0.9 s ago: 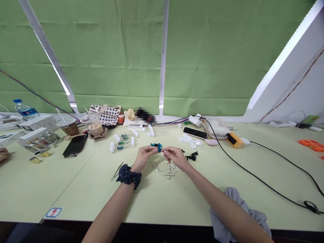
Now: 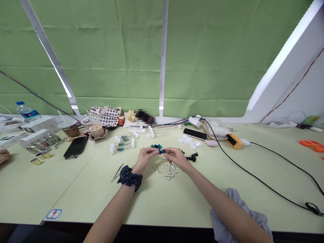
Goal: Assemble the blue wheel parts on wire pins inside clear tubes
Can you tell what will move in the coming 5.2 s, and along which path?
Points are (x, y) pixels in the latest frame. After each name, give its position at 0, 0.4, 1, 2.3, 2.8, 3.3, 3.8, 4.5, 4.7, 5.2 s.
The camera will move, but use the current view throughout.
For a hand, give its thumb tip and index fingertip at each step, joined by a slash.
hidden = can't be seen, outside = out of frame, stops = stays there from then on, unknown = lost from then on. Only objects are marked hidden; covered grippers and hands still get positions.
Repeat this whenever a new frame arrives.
blue wheel part on a wire pin: (161, 152) (162, 153) (166, 146) (182, 138) (168, 150) (161, 153) (159, 156) (148, 152) (148, 153) (149, 155)
clear tube with white base: hidden hidden hidden (167, 135) (159, 153) (159, 153) (160, 154) (150, 149) (150, 150) (152, 152)
small metal hex key: hidden hidden hidden hidden hidden hidden hidden hidden (166, 164) (169, 147)
left hand: (159, 152)/(159, 150) (159, 152)/(160, 151) (165, 149)/(168, 149) (167, 140)/(165, 137) (160, 158)/(157, 155) (158, 158)/(155, 157) (160, 159)/(157, 157) (149, 154)/(146, 150) (149, 156)/(147, 151) (151, 157)/(149, 153)
right hand: (165, 155)/(162, 151) (164, 153)/(164, 157) (167, 149)/(166, 144) (196, 134)/(191, 134) (181, 141)/(176, 142) (175, 145)/(170, 147) (172, 147)/(167, 149) (172, 157)/(171, 158) (166, 160)/(167, 160) (172, 150)/(171, 151)

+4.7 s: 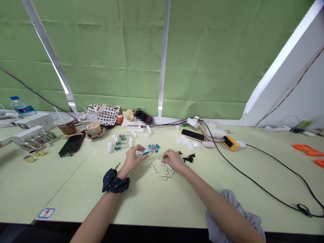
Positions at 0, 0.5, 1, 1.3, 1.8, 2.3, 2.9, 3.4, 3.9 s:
blue wheel part on a wire pin: (145, 153) (147, 155) (151, 158) (150, 154) (148, 154) (151, 157) (151, 161) stops
clear tube with white base: (148, 150) (150, 152) (155, 155) (152, 151) (150, 152) (153, 155) (154, 157) stops
small metal hex key: (164, 164) (167, 148) (161, 154) hidden hidden hidden hidden hidden hidden
left hand: (147, 155)/(145, 150) (148, 157)/(146, 152) (153, 161)/(152, 156) (151, 157)/(149, 152) (149, 157)/(148, 151) (153, 159)/(152, 153) (154, 162)/(154, 157) stops
right hand: (164, 160)/(165, 160) (170, 150)/(168, 151) (164, 152)/(163, 151) (185, 146)/(186, 144) (186, 145)/(187, 141) (165, 152)/(163, 148) (164, 158)/(161, 153) stops

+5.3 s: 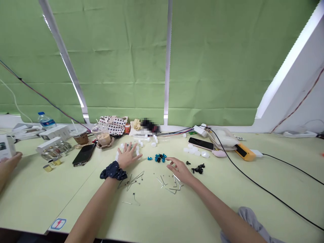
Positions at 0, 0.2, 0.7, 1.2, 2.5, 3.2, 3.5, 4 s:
blue wheel part: (150, 159) (150, 159) (150, 159) (150, 159) (150, 159) (137, 166) (138, 169) (147, 163)
thin wire pin: hidden hidden hidden hidden hidden (136, 178) (137, 178) (150, 171)
left hand: (141, 155)/(136, 144) (141, 149)/(137, 141) (131, 144)/(132, 139) (128, 140)/(127, 139) (151, 160)/(152, 159) (141, 169)/(141, 168) (141, 172)/(140, 173) (152, 166)/(153, 169)
right hand: (169, 165)/(165, 160) (169, 164)/(167, 159) (170, 164)/(168, 160) (171, 164)/(168, 162) (172, 169)/(169, 169) (162, 184)/(158, 177) (162, 181)/(159, 176) (164, 172)/(161, 167)

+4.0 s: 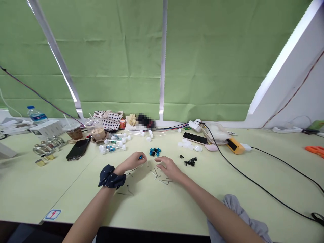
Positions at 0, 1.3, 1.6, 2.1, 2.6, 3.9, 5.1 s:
blue wheel part: (141, 157) (159, 164) (159, 163) (159, 164) (159, 169) (151, 154) (151, 155)
thin wire pin: (144, 164) (164, 157) (164, 157) (164, 159) (162, 162) (149, 145) (151, 146)
left hand: (146, 160)/(147, 162) (161, 165)/(167, 163) (161, 166)/(166, 164) (161, 167)/(165, 165) (162, 165)/(165, 168) (150, 151)/(153, 150) (151, 151)/(154, 150)
right hand: (157, 165)/(154, 161) (169, 152)/(168, 152) (169, 152)/(168, 153) (168, 152)/(168, 153) (165, 156)/(163, 155) (173, 170)/(172, 171) (171, 169)/(168, 170)

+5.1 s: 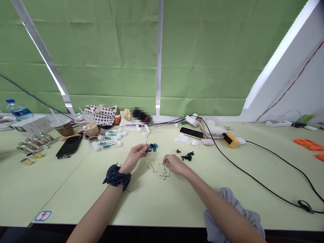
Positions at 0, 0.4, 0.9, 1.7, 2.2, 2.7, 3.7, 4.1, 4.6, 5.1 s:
blue wheel part: (147, 151) (147, 151) (147, 151) (149, 151) (149, 150) (152, 154) (156, 155) (156, 155) (156, 156) (158, 157)
thin wire pin: (147, 142) (147, 141) (147, 141) (147, 142) (148, 142) (151, 146) (156, 147) stops
small metal hex key: (165, 167) (164, 167) (164, 166) (164, 166) (164, 166) (160, 154) stops
left hand: (147, 147)/(150, 146) (147, 147)/(150, 146) (148, 147)/(150, 146) (148, 148)/(151, 147) (148, 148)/(151, 147) (153, 154)/(155, 150) (157, 158)/(158, 154) (157, 158)/(157, 154) (158, 159)/(157, 156) (159, 160)/(157, 157)
right hand: (168, 164)/(165, 165) (168, 164)/(164, 165) (168, 164)/(163, 164) (168, 163)/(163, 164) (167, 162)/(163, 164) (164, 154)/(158, 153) (163, 154)/(157, 154) (162, 154)/(157, 155) (162, 154)/(161, 156) (162, 152)/(162, 158)

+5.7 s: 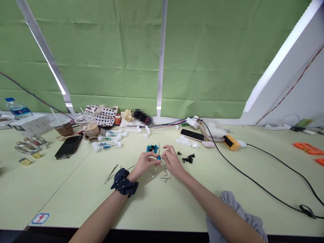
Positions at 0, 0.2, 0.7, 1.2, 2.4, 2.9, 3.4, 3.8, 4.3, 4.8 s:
blue wheel part: (159, 158) (159, 159) (159, 158) (159, 159) (157, 154) (148, 147) (150, 147) (153, 149) (156, 151) (157, 151)
thin wire pin: (159, 148) (160, 149) (160, 150) (160, 151) (159, 147) (148, 141) (146, 142) (149, 145) (151, 146) (151, 146)
small black plug: (179, 153) (179, 153) (179, 153) (179, 153) (179, 153) (179, 153) (177, 152) (165, 151) (160, 153) (161, 152)
left hand: (161, 162)/(158, 159) (161, 162)/(159, 159) (161, 162)/(159, 159) (161, 163)/(159, 160) (158, 157)/(158, 154) (150, 148)/(150, 145) (148, 147)/(150, 145) (151, 150)/(152, 147) (154, 153)/(155, 150) (156, 154)/(156, 151)
right hand: (164, 155)/(163, 159) (164, 155)/(163, 161) (164, 156)/(162, 158) (162, 157)/(162, 162) (164, 154)/(161, 156) (166, 157)/(165, 160) (177, 153)/(176, 156) (165, 152)/(165, 150) (162, 154)/(161, 152) (162, 155)/(161, 151)

